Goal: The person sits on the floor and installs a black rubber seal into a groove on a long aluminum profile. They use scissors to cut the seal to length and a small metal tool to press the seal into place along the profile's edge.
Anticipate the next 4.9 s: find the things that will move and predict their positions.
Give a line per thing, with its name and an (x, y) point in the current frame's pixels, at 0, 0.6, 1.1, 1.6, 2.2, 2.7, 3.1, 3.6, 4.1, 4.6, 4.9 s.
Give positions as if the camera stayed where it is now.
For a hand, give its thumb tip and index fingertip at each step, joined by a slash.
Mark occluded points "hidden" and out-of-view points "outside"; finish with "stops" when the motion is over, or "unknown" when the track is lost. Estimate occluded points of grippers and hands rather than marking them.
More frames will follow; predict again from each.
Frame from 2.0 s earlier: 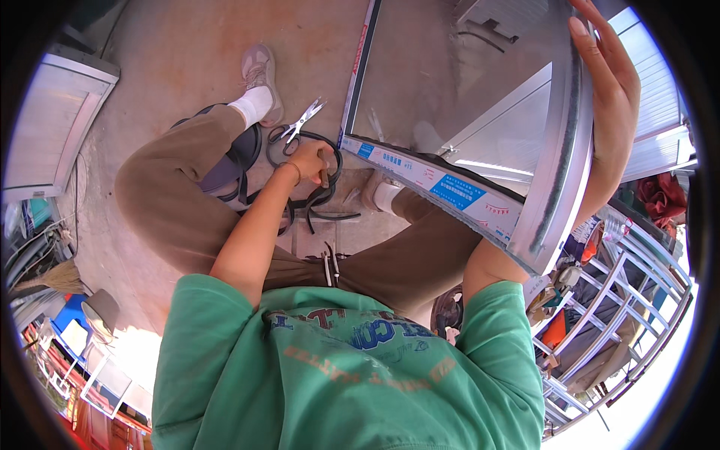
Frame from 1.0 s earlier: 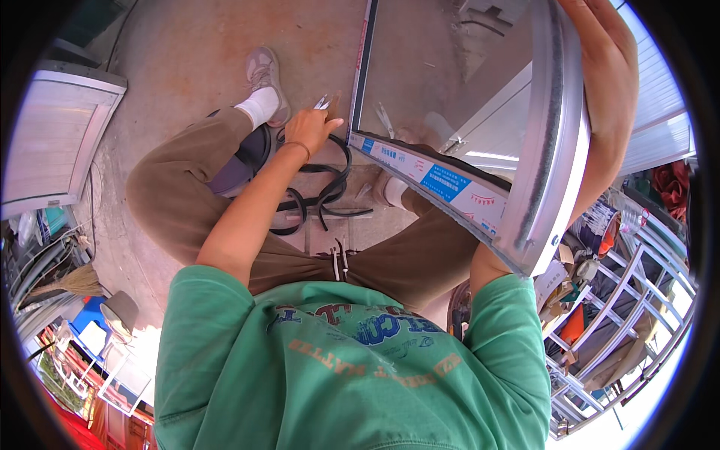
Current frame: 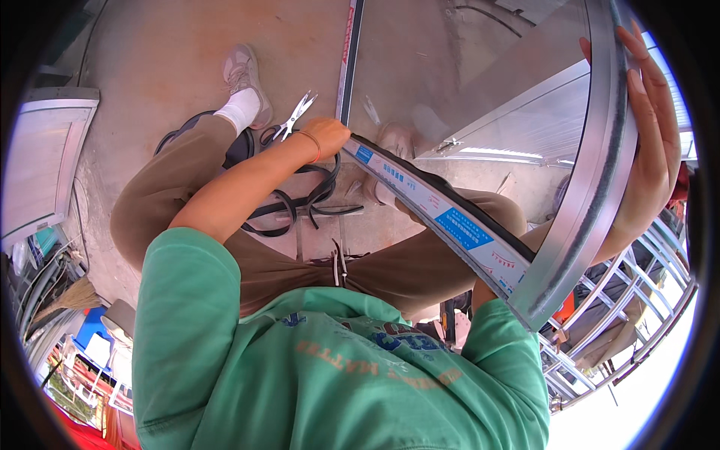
aluminum-framed glass window sash: (478, 112) (459, 98) (460, 92) (475, 111) (464, 128) (454, 118) (463, 73) (533, 1) (437, 91) (471, 110) (449, 93)
flat wooden pressing stick: hidden hidden hidden (458, 185) (410, 160) (424, 177) (452, 189) hidden hidden (425, 91) (379, 100)
left hand: (333, 138)/(334, 139) (331, 130)/(331, 131) (336, 132)/(330, 133) (431, 171)/(404, 163) (404, 169)/(379, 166) (431, 184)/(407, 172) (451, 190)/(431, 159) unknown
right hand: (640, 85)/(621, 34) (627, 66)/(608, 17) (631, 90)/(612, 41) unknown

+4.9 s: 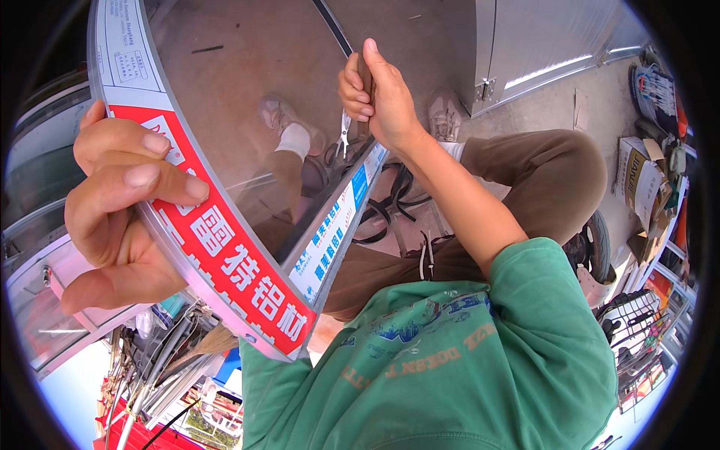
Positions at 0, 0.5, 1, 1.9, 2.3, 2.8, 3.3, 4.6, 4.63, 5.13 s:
aluminum-framed glass window sash: (259, 101) (248, 105) (262, 119) (245, 116) (260, 110) (242, 114) (254, 131) (231, 138) (233, 138) (232, 145)
flat wooden pressing stick: (364, 90) (343, 102) (354, 131) (349, 101) (361, 119) (353, 95) (383, 108) (348, 164) (343, 169) (349, 155)
left hand: (82, 330)/(144, 174) (75, 299)/(161, 168) (73, 275)/(177, 142) (73, 277)/(172, 158) (71, 279)/(173, 155) (71, 271)/(166, 159) (78, 261)/(164, 151) (80, 271)/(164, 174) (82, 271)/(166, 175) (90, 260)/(175, 165)
right hand: (362, 49)/(361, 91) (345, 47)/(350, 115) (368, 46)/(357, 80) (375, 25)/(353, 107) (393, 28)/(368, 94) (436, 16)/(360, 60) (391, 73)/(372, 89) (362, 167)/(383, 152) (357, 177)/(378, 161) (371, 150)/(383, 146)

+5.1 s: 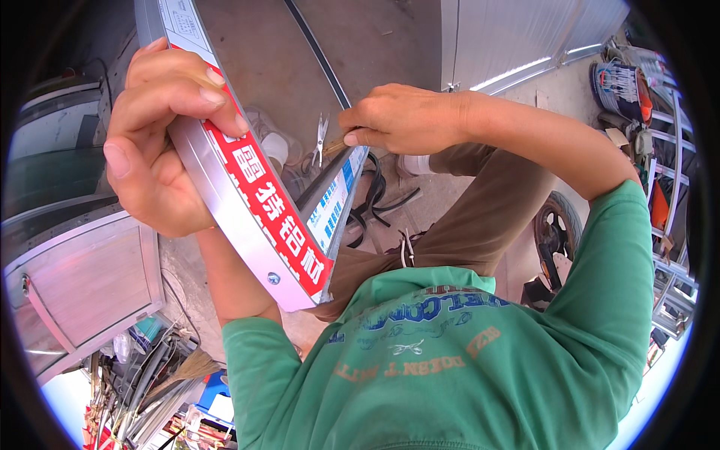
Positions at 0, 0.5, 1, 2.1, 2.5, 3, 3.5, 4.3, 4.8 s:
aluminum-framed glass window sash: (270, 90) (238, 87) (250, 77) (266, 78) (283, 76) (249, 3) (269, 69) (148, 58) (144, 77)
flat wooden pressing stick: (335, 146) (353, 145) hidden (337, 154) (327, 71) hidden hidden hidden hidden
left hand: (109, 171)/(214, 102) (97, 234)/(176, 165) (100, 214)/(176, 160) (110, 162)/(216, 105) (125, 133)/(225, 90) (101, 199)/(188, 151) (224, 38)/(188, 38) unknown
right hand: (356, 140)/(364, 138) (373, 146)/(370, 142) (369, 137)/(370, 132) (345, 152)/(364, 147) (350, 78)/(364, 81) (377, 163)/(374, 144) (352, 172)/(351, 146) (197, 193)/(206, 161) (208, 149)/(217, 144)

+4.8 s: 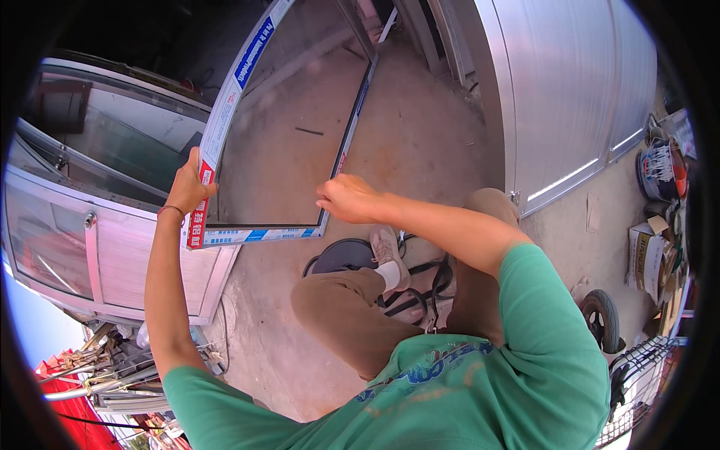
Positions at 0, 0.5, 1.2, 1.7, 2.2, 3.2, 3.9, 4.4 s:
aluminum-framed glass window sash: (287, 129) (298, 111) (295, 149) (296, 217) (295, 239) (372, 171) (446, 95) (433, 87)
left hand: (215, 182)/(204, 154) (251, 100)/(229, 87) (231, 169)/(214, 156) (215, 284)/(200, 275) (213, 302)/(204, 291) (239, 113)/(246, 101) outside (417, 72)/(406, 59)
right hand: (325, 203)/(332, 202) (344, 182)/(348, 179) (367, 155)/(370, 152) (377, 138)/(386, 98) (381, 186)/(384, 171) (470, 233)/(462, 202) (483, 206)/(486, 201) (475, 189)/(481, 186)

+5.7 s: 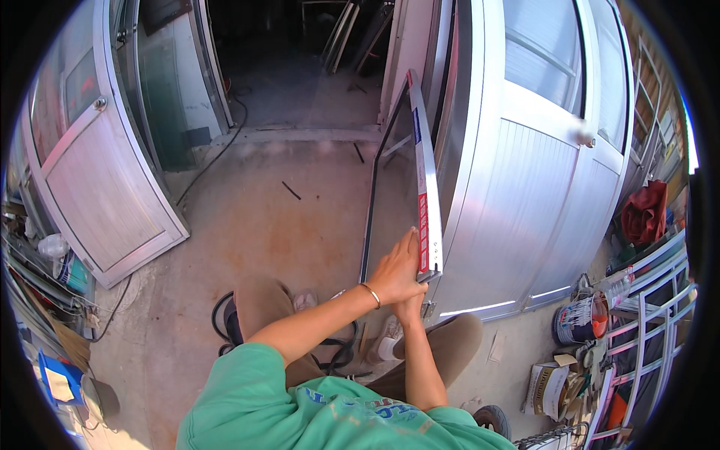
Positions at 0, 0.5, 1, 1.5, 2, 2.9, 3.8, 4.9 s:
aluminum-framed glass window sash: (405, 180) (411, 197) (397, 258) (397, 258) (397, 258) (397, 258) (397, 258) (411, 234)
short black rubber seal strip: hidden hidden hidden (332, 377) (326, 362) (376, 342) (259, 266) (406, 257)
short black rubber seal strip: hidden hidden hidden (336, 377) (329, 366) (380, 346) (427, 363) (472, 217)
left hand: (422, 286)/(412, 230) (424, 294)/(417, 238) (343, 260)/(337, 238) (326, 271)/(324, 257) (319, 274)/(326, 267) (340, 374)/(340, 368) (189, 209)/(199, 208) (423, 269)/(425, 260)
right hand: (389, 284)/(400, 272) (390, 287)/(397, 278) (374, 320)/(376, 323) (347, 367)/(346, 365) (332, 346)/(335, 346) (391, 343)/(378, 337) (512, 366)/(500, 370) (490, 201)/(465, 207)

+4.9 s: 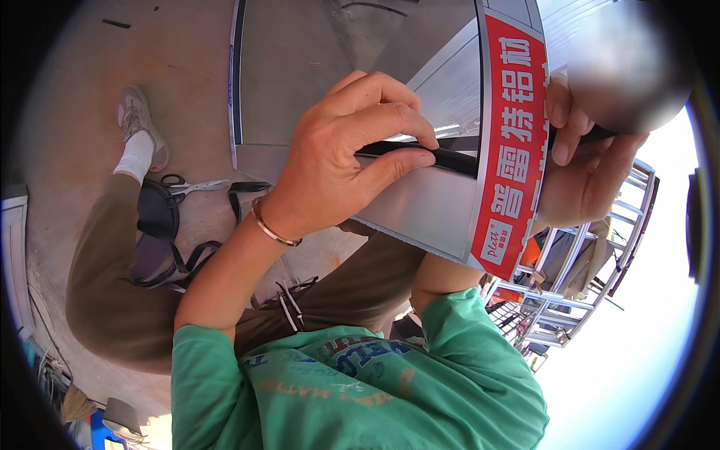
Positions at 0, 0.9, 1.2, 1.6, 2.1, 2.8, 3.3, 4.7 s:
aluminum-framed glass window sash: (382, 62) (373, 74) (366, 66) (357, 68) (348, 64) (364, 102) (164, 66) (119, 97)
short black rubber seal strip: (388, 147) (330, 152) (300, 163) (442, 167) (433, 153) (401, 203) (401, 203) hidden
short black rubber seal strip: (596, 134) (645, 119) (646, 113) (645, 122) (640, 95) (548, 111) (264, 118) (279, 163)
left hand: (413, 154)/(424, 139) (429, 245)/(475, 159) (433, 224)/(435, 151) (399, 181)/(396, 158) (412, 166)/(395, 149) (591, 95)/(537, 50) unknown
right hand: (645, 151)/(609, 117) (662, 177)/(620, 127) (659, 171)/(617, 126) (666, 172)/(630, 134) (653, 158)/(614, 119) (602, 112)/(596, 85) (270, 135)/(260, 91) (200, 380)/(169, 269)

